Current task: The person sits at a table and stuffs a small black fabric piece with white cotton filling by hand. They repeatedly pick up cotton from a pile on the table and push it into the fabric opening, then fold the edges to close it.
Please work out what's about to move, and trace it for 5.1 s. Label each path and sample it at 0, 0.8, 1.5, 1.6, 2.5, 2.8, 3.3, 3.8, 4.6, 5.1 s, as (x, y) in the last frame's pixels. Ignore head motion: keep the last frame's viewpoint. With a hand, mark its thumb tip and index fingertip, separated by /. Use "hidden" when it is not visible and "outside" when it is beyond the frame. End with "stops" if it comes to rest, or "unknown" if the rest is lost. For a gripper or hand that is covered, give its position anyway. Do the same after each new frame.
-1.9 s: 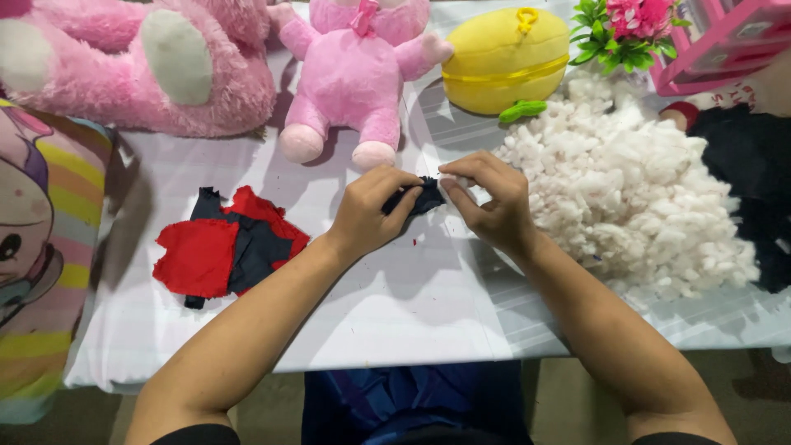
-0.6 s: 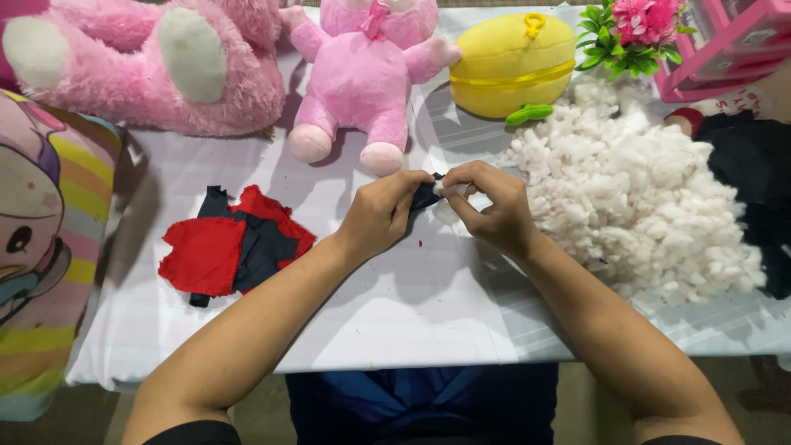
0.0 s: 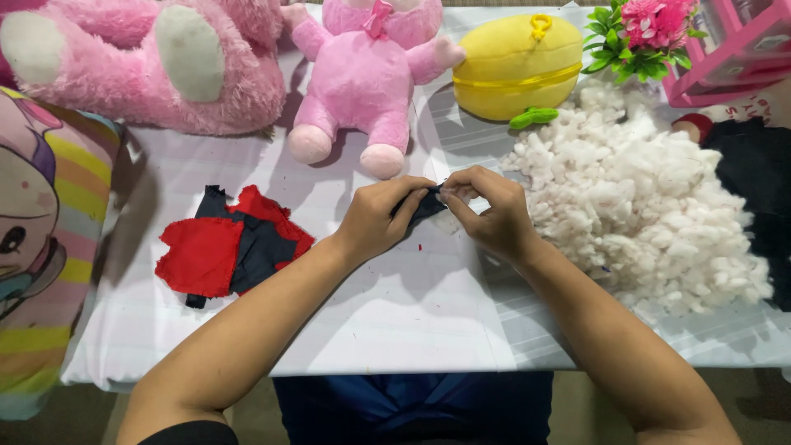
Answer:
small white cotton tuft: (450, 193) (452, 197) (447, 205) (448, 203) hidden hidden (448, 204) (466, 185) (454, 201) (458, 194)
left hand: (425, 188)/(437, 185) (429, 192)/(436, 191) (426, 192)/(434, 189) (428, 194)/(434, 187) (414, 190)/(431, 187) (425, 195)/(430, 183) (436, 203)/(432, 190) (437, 207)/(423, 205) (434, 200)/(416, 198) (435, 206)/(423, 205)
right hand: (448, 192)/(446, 189) (451, 197)/(447, 195) (444, 203)/(432, 202) (445, 199)/(434, 199) (444, 201)/(439, 197) (436, 207)/(432, 201) (448, 193)/(439, 193) (464, 176)/(454, 167) (442, 203)/(449, 195) (457, 186)/(454, 183)

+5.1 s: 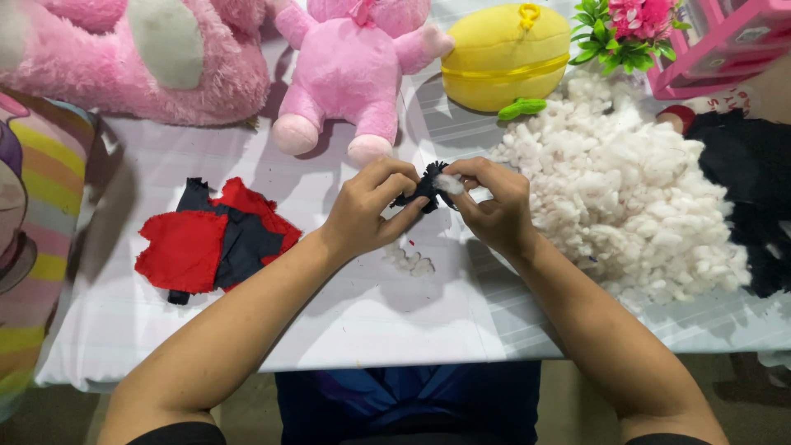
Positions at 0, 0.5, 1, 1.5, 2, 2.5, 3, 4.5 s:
small black fabric piece: (426, 187) (424, 187) (426, 192) (433, 199) (431, 196) (425, 206) (405, 201) (434, 173)
small white cotton tuft: (449, 184) (450, 183) (451, 179) (444, 179) (432, 170) (421, 196) (417, 219) hidden
left hand: (425, 196)/(413, 195) (420, 186)/(423, 171) (413, 176)/(414, 175) (427, 190)/(419, 182) (422, 190)/(419, 178) (417, 186)/(420, 182) (414, 187)/(410, 188) (415, 175)/(416, 175)
right hand: (447, 176)/(444, 173) (444, 173)/(442, 172) (447, 172)/(449, 165) (453, 168)/(452, 183) (452, 166)/(443, 165) (433, 181)/(419, 175) (421, 204)/(404, 194) (425, 246)/(419, 226)

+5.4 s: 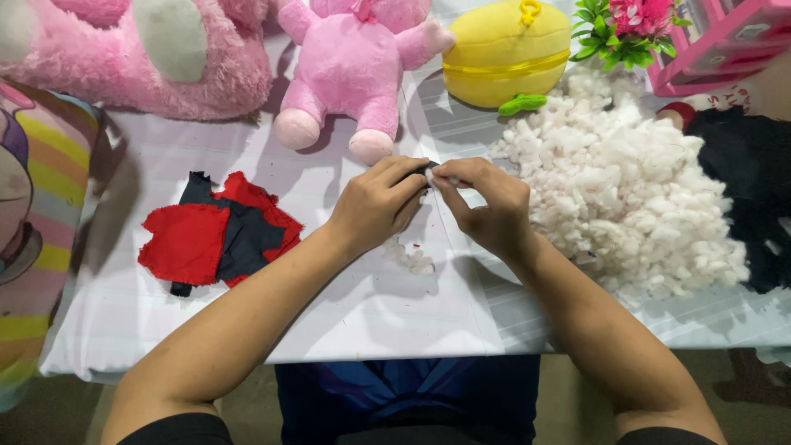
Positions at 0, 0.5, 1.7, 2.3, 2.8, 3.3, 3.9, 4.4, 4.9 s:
small black fabric piece: (425, 168) (417, 165) (416, 170) (422, 186) (429, 190) (432, 193) (430, 197) (427, 193) (422, 181)

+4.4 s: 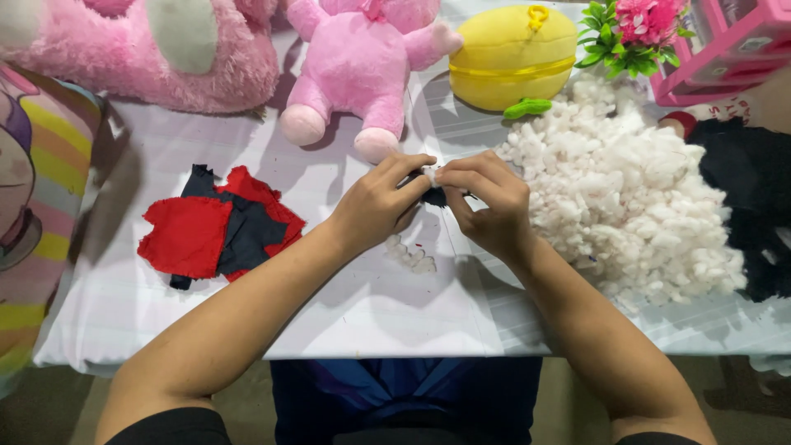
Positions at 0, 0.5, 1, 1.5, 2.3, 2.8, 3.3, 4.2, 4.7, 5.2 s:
small black fabric piece: (433, 193) (427, 180) (432, 180) (433, 183) (439, 182) (434, 179) (435, 180) (432, 157) stops
left hand: (425, 185)/(431, 181) (428, 183)/(432, 179) (429, 186)/(436, 178) (426, 183)/(435, 176) (425, 180)/(431, 176) (426, 182)/(427, 177) (425, 182)/(427, 179) (409, 156)/(415, 153) (412, 162)/(417, 157) (416, 164)/(421, 160)
right hand: (447, 172)/(436, 181) (449, 184)/(442, 185) (447, 174)/(447, 176) (442, 182)/(436, 181) (444, 180)/(438, 176) (452, 163)/(441, 161) (450, 165)/(458, 170) (434, 204)/(437, 192) (421, 217)/(415, 209) (410, 254)/(405, 242)

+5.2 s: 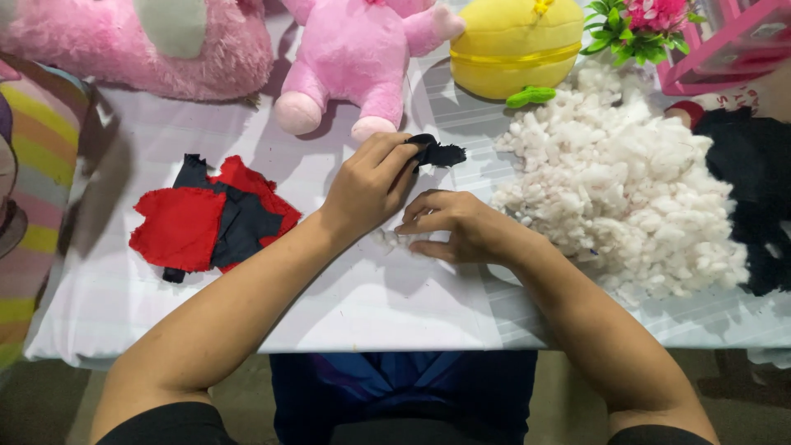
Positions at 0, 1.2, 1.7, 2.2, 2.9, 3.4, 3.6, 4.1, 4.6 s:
loose white cotton clump: (400, 239) (429, 180) (428, 183) (429, 178) (431, 171) (431, 171) (431, 175) (433, 172) (445, 173)
left hand: (416, 155)/(421, 150) (427, 176)/(420, 181) (431, 181)/(417, 184) (427, 174)/(417, 180) (434, 176)/(423, 184) (429, 176)/(429, 180) stops
right hand: (409, 247)/(404, 235) (446, 177)/(431, 172) (424, 183)/(422, 176) (433, 174)/(424, 177) (438, 168)/(433, 175) (442, 170)/(430, 176) (448, 170)/(435, 182) (452, 170)/(434, 178) (443, 170)/(430, 158)

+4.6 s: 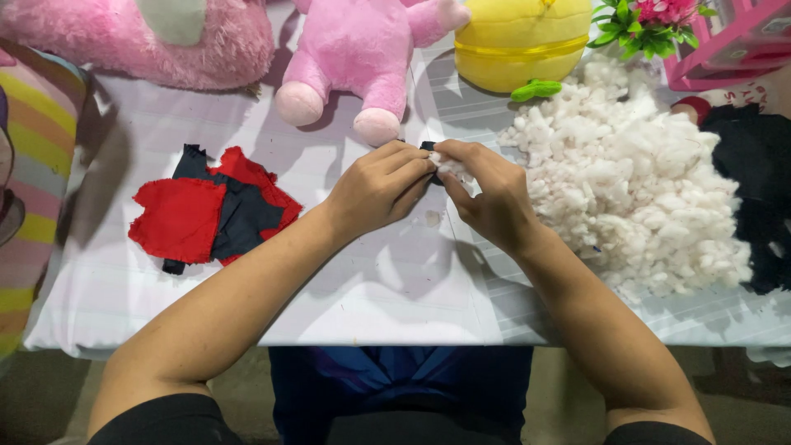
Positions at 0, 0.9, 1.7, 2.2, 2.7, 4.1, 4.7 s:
small black fabric piece: (430, 158) (430, 170) (427, 176) (431, 167) (433, 170) (432, 174) (430, 176)
right hand: (446, 164)/(434, 151) (451, 163)/(436, 170) (439, 173)/(430, 159) (447, 162)/(435, 162) (448, 164)/(434, 160) (442, 161)/(434, 165) (439, 169)/(430, 159)

